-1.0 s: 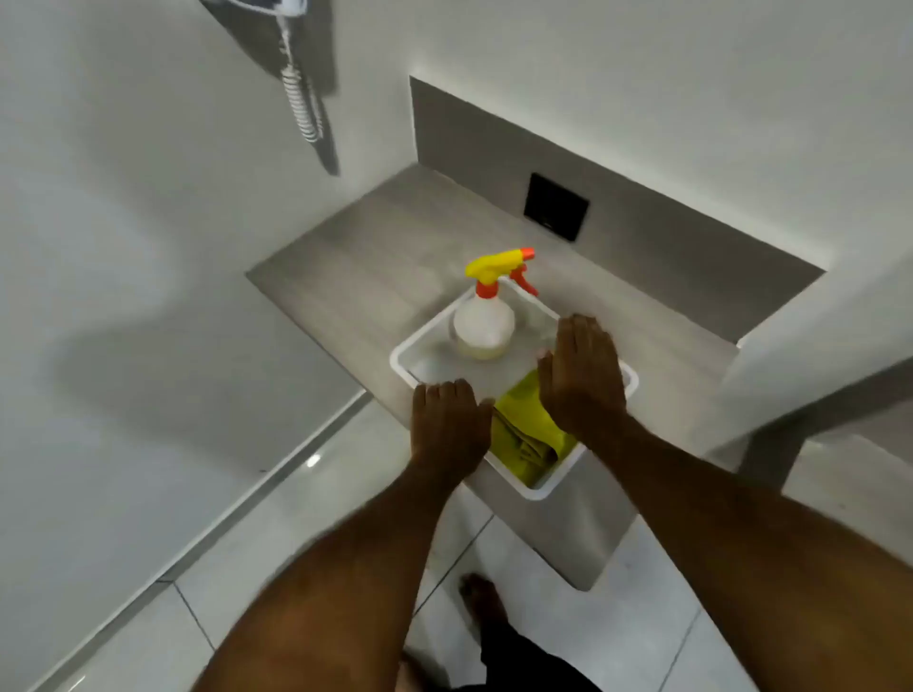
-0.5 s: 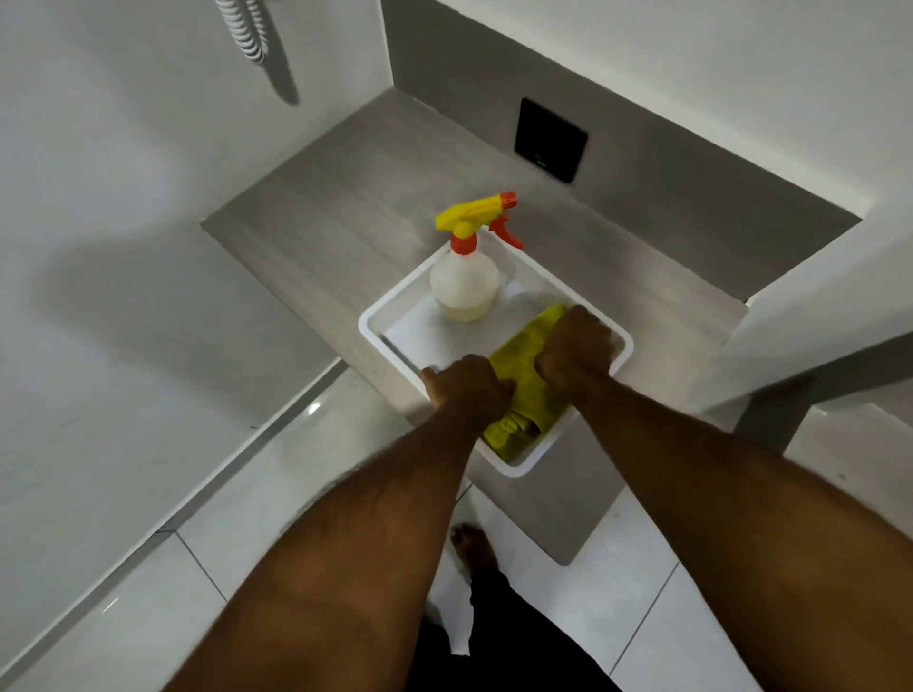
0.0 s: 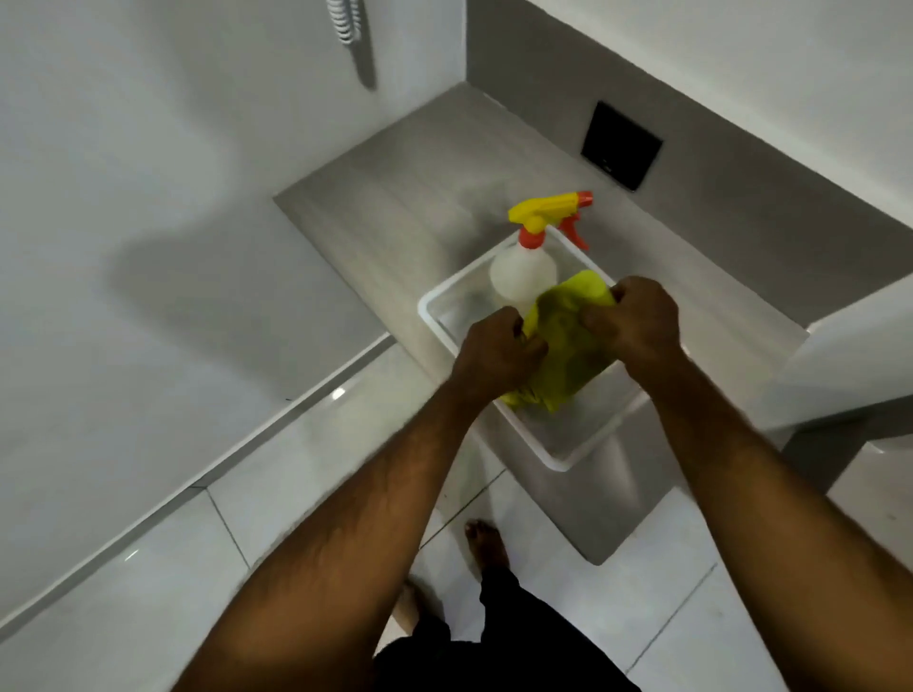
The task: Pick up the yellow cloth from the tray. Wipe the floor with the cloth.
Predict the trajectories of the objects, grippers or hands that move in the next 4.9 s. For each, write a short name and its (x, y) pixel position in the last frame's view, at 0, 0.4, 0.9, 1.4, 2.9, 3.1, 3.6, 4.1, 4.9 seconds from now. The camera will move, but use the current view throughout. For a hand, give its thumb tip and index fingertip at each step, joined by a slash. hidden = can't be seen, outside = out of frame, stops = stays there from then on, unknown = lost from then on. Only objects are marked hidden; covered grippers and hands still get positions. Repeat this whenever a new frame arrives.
yellow cloth: (562, 340) (300, 367) (303, 475) (410, 519) (416, 506) (457, 507) (411, 516) (419, 521) (392, 509)
left hand: (536, 341)/(518, 345) (324, 397)/(273, 344) (297, 504)/(293, 487) (393, 526)/(381, 532) (377, 556)/(342, 513) stops
right hand: (580, 314)/(603, 313) (304, 369)/(307, 317) (324, 449)/(333, 439) (430, 502)/(433, 498) (406, 509)/(404, 487) (451, 516)/(435, 501) (406, 526)/(388, 520) (412, 531)/(394, 519) (387, 514)/(371, 507)

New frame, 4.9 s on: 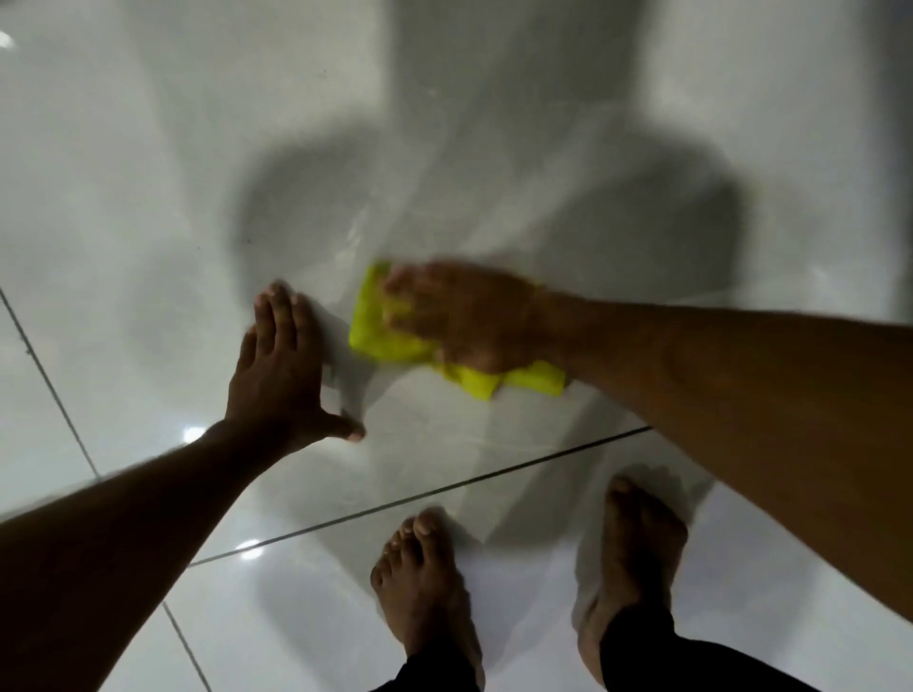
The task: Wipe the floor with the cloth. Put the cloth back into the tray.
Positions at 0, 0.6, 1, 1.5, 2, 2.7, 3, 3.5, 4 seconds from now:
yellow cloth: (449, 331) (585, 413) (574, 268) (470, 418) (543, 486) hidden hidden hidden hidden
left hand: (369, 443)/(293, 295) (374, 442)/(303, 294) (375, 441)/(299, 293) (365, 444)/(296, 311) (496, 431)/(489, 421) unknown
right hand: (434, 343)/(394, 306) (565, 394)/(628, 387) (566, 281)/(577, 216) (458, 456)/(468, 380) (693, 518)/(772, 461) unknown

